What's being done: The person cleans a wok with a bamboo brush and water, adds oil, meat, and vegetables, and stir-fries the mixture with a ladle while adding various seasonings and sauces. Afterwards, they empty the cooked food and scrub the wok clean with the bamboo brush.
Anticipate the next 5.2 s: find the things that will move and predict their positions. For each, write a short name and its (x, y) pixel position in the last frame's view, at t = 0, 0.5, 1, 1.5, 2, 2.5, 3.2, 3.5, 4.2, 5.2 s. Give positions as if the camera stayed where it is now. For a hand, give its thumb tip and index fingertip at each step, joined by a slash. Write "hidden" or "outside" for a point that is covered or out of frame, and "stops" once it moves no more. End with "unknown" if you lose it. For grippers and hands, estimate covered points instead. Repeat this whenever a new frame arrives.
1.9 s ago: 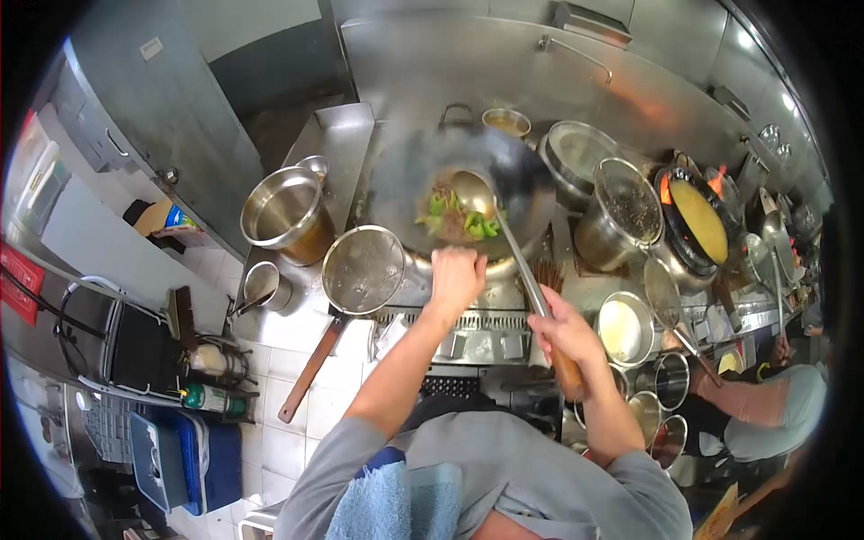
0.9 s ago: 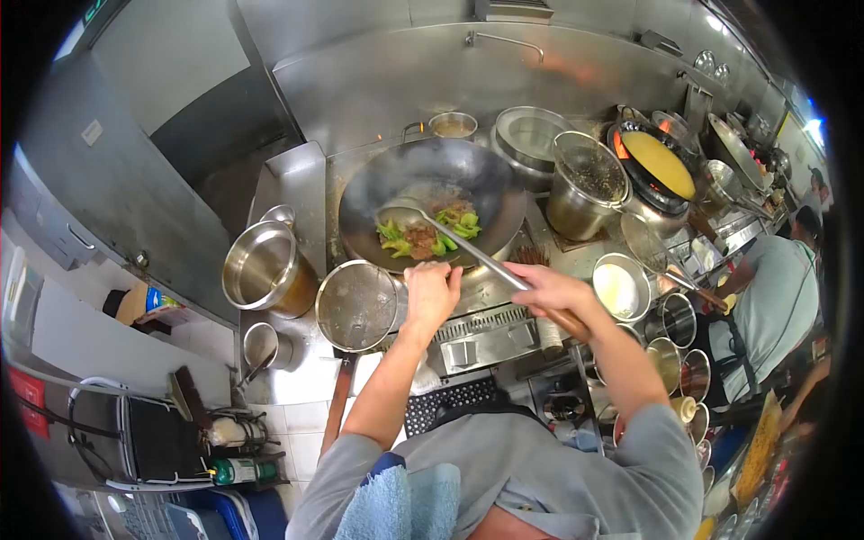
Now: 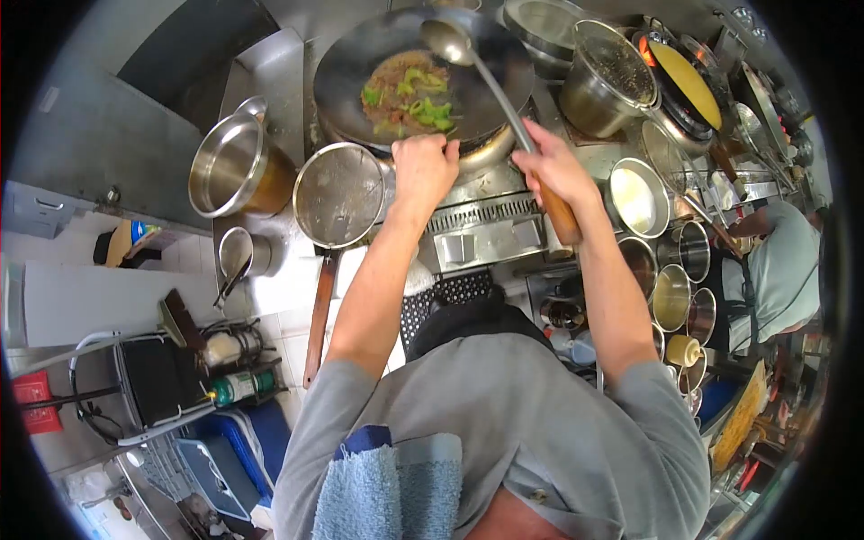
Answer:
large black wok: (423, 81) (418, 83) (427, 90) (425, 100) (420, 73) (425, 67) stops
long metal ladle with wooden handle: (508, 115) (524, 153) (495, 128) (517, 143) (503, 135) (493, 126) stops
small metal spoon: hidden hidden hidden hidden hidden (721, 409) (700, 378) (693, 367) (696, 382) (708, 389)
left hand: (459, 147)/(443, 159) (454, 151)/(441, 162) (469, 189)/(458, 200) (461, 194)/(447, 205) (456, 133)/(443, 145) (530, 124)/(521, 113) (689, 407)/(688, 407) (679, 382)/(678, 380) (681, 382)/(676, 382) (689, 383)/(686, 389)
right hand: (516, 163)/(511, 133) (586, 239)/(568, 176) (528, 193)/(524, 140) (544, 224)/(545, 167) (498, 175)/(508, 137) (681, 389)/(687, 366) (669, 435)/(671, 428) (674, 433)/(677, 427) (671, 437)/(672, 434) (708, 428)/(707, 424)

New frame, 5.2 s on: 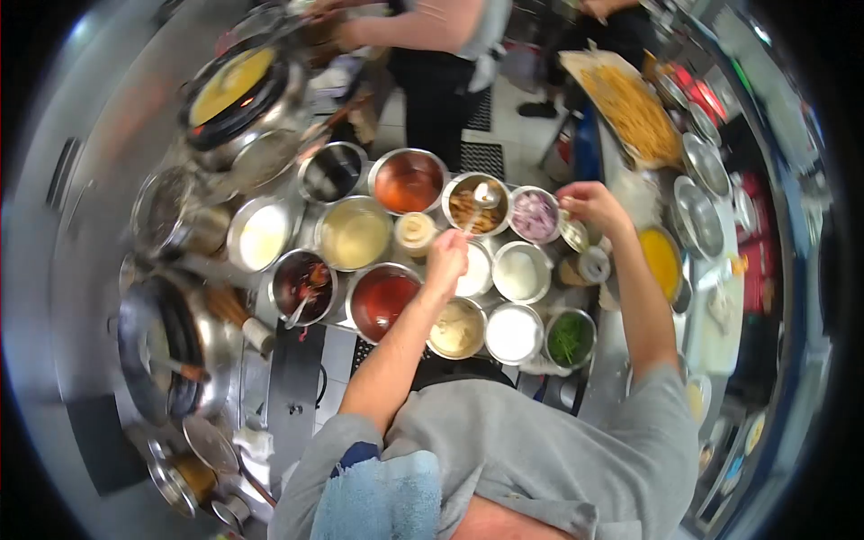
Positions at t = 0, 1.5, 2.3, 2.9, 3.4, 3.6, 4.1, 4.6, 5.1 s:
long metal ladle with wooden handle: (173, 364) (173, 364) (173, 364) (106, 317) (114, 268) (132, 259) (176, 308) (288, 270) (295, 263)
small metal spoon: (478, 207) (369, 288) hidden hidden hidden hidden hidden hidden hidden
left hand: (461, 233)/(471, 236) (329, 302)/(333, 296) (168, 429)/(160, 424) (161, 393)/(167, 399) (155, 391)/(160, 398) (156, 390)/(162, 398) (198, 402)/(195, 397) (247, 269)/(251, 269) (247, 266)/(249, 266)
right hand: (561, 200)/(557, 198) (385, 407)/(383, 387) (155, 382)/(142, 363) (107, 338)/(106, 332) (115, 288)/(115, 284) (133, 281)/(133, 274) (204, 351)/(193, 319) (316, 315)/(305, 276) (318, 303)/(309, 268)

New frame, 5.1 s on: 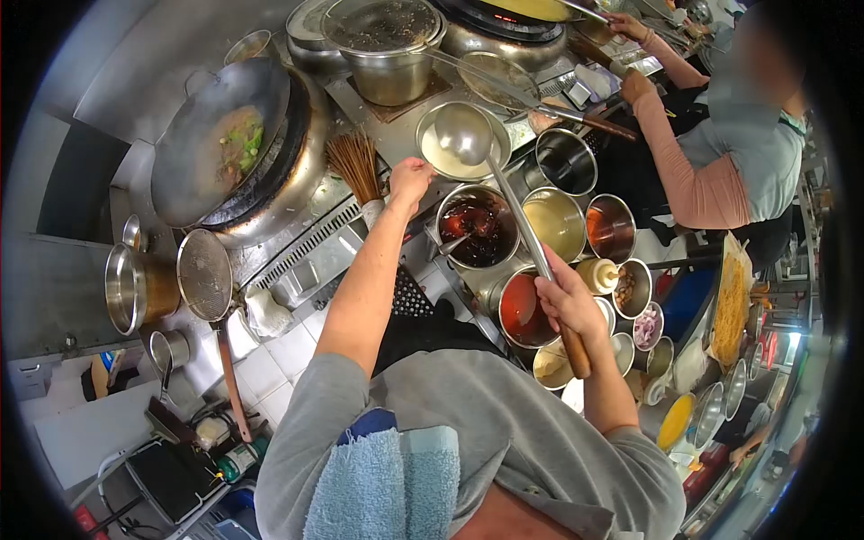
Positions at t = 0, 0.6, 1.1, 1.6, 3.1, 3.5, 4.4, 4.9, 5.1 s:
large black wok: (221, 143) (221, 143) (221, 143) (221, 143) (230, 176) (229, 176) (229, 171) (230, 168) (219, 154)
long metal ladle with wooden handle: (524, 227) (519, 223) (513, 219) (281, 143) (277, 167) (272, 174) (265, 152) (280, 160) (305, 179)
white cloth: (267, 312) (267, 312) (267, 312) (254, 314) (259, 259) (261, 260) (262, 262) (261, 260) (214, 216)
left hand: (433, 165)/(431, 166) (429, 166)/(427, 166) (265, 306)/(229, 296) (246, 306)/(251, 295) (236, 236)/(245, 228) (235, 237)/(244, 229) (236, 237)/(248, 230) (236, 235)/(245, 229) (205, 209)/(212, 205)
right hand: (539, 286)/(539, 247) (545, 280)/(537, 247) (552, 273)/(532, 241) (267, 189)/(270, 154) (294, 201)/(265, 167) (285, 208)/(257, 171) (279, 182)/(249, 146) (302, 210)/(274, 163) (316, 257)/(316, 214)

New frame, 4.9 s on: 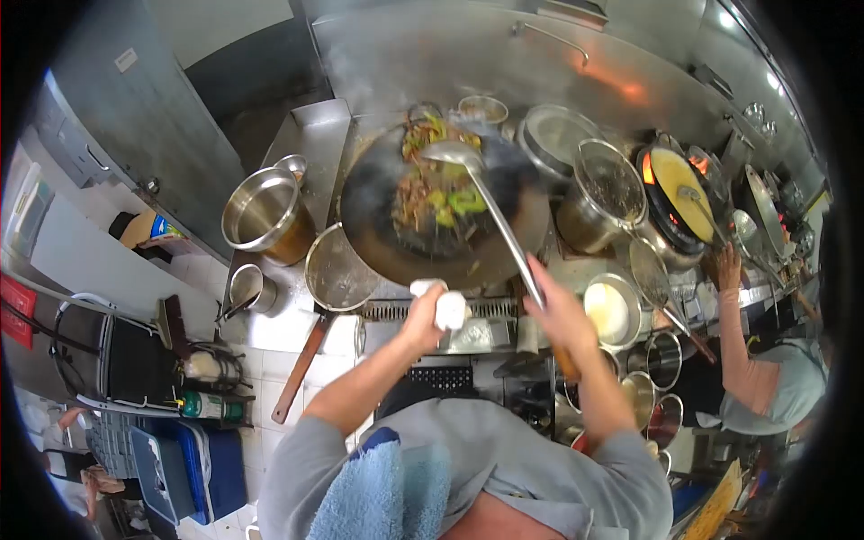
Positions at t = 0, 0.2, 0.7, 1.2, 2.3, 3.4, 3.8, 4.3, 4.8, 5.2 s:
large black wok: (444, 207) (441, 186) (427, 170) (431, 174) (435, 175) (438, 193) (441, 186) (436, 196) (441, 204) (440, 191)
long metal ladle with wooden handle: (512, 246) (499, 266) (265, 212) (263, 216) (509, 248) (472, 229) (486, 287) (486, 266) (504, 289) (489, 279)
white cloth: (445, 306) (426, 239) (428, 255) hidden (435, 249) (426, 294) (423, 242) (417, 236) (396, 275) (427, 322)
left hand: (434, 270)/(445, 271) (417, 226)/(425, 228) (418, 221)/(431, 230) (409, 225)/(418, 231) (429, 233)/(440, 234) (421, 267)/(430, 270) (416, 223)/(425, 223) (412, 223)/(422, 225) (390, 253)/(400, 257) (426, 306)/(423, 292)
right hand: (526, 303)/(530, 255) (489, 336)/(509, 304) (271, 221)/(275, 218) (266, 215)/(269, 215) (524, 277)/(512, 239) (481, 278)/(485, 236) (493, 319)/(487, 271) (488, 293)/(484, 254) (495, 330)/(514, 294) (488, 303)/(493, 286)

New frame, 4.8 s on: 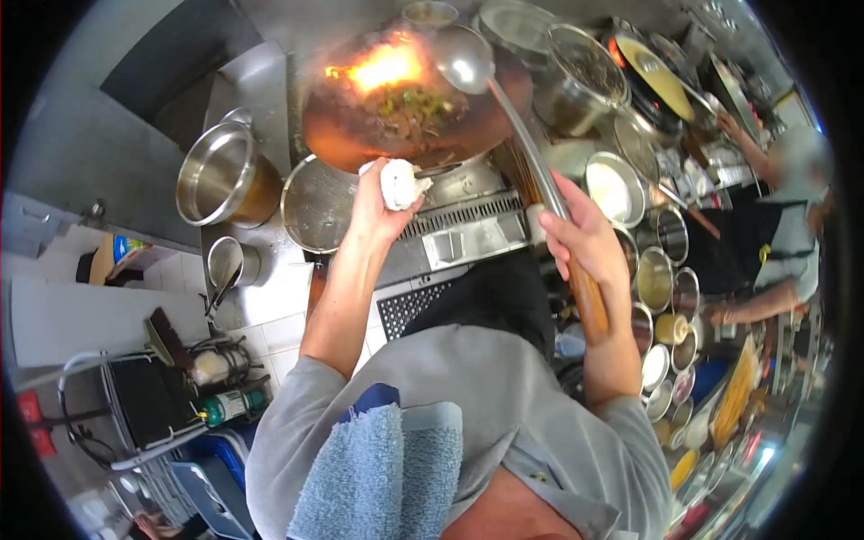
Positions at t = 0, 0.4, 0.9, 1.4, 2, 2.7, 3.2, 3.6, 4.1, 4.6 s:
large black wok: (416, 105) (415, 87) (449, 163) (501, 438) (473, 490) (445, 445) (446, 455) (432, 475) (441, 497) (407, 520)
long metal ladle with wooden handle: (536, 167) (515, 159) (493, 320) (448, 532) outside outside outside outside outside outside
white cloth: (397, 184) (441, 230) (367, 296) (372, 429) (357, 476) (335, 447) (337, 450) (321, 467) (331, 473) (324, 489)
left hand: (383, 162)/(396, 162) (437, 212)/(427, 198) (371, 284)/(383, 272) (381, 427)/(388, 427) (367, 477)/(375, 476) (346, 445)/(352, 444) (347, 447)/(354, 449) (332, 465)/(339, 465) (351, 472)/(354, 474) (334, 489)/(341, 494)
right hand: (542, 213)/(544, 173) (524, 185)/(518, 168) (508, 375)/(495, 343) outside/(437, 531) outside outside outside outside outside outside

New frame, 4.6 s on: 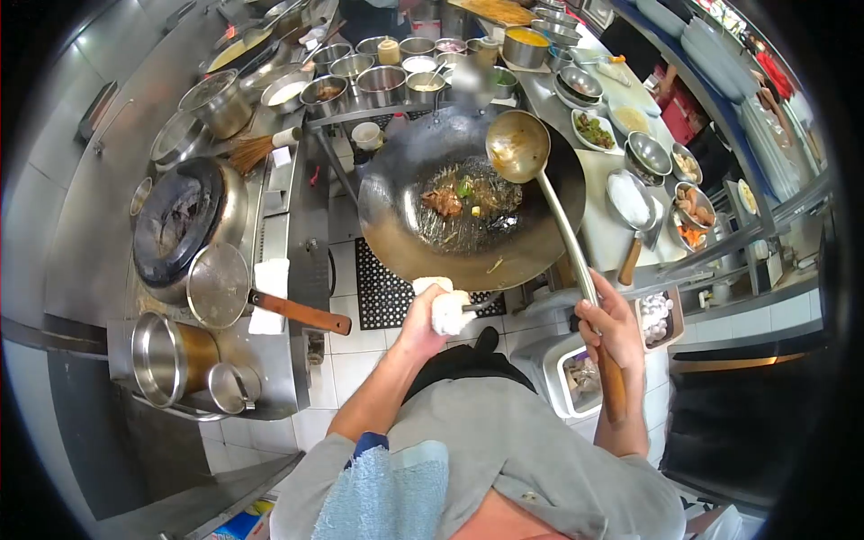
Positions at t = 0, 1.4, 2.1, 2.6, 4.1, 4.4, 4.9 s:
large black wok: (470, 202) (440, 241) (440, 241) (469, 205) hidden hidden hidden
long metal ladle with wooden handle: (572, 251) (531, 257) (520, 250) (549, 248) (608, 142) (613, 144) (622, 145)
white cloth: (447, 308) (416, 344) (429, 351) (420, 295) hidden hidden hidden
left hand: (442, 292)/(453, 287) (418, 326)/(422, 323) (429, 334)/(431, 327) (420, 271)/(425, 272) (177, 190)/(183, 183) (182, 183)/(187, 180) (195, 168)/(195, 173)
right hand: (583, 303)/(584, 268) (560, 291)/(544, 270) (542, 286)/(528, 263) (602, 284)/(580, 270) (604, 171)/(619, 162) (606, 178)/(620, 166) (610, 173)/(625, 166)

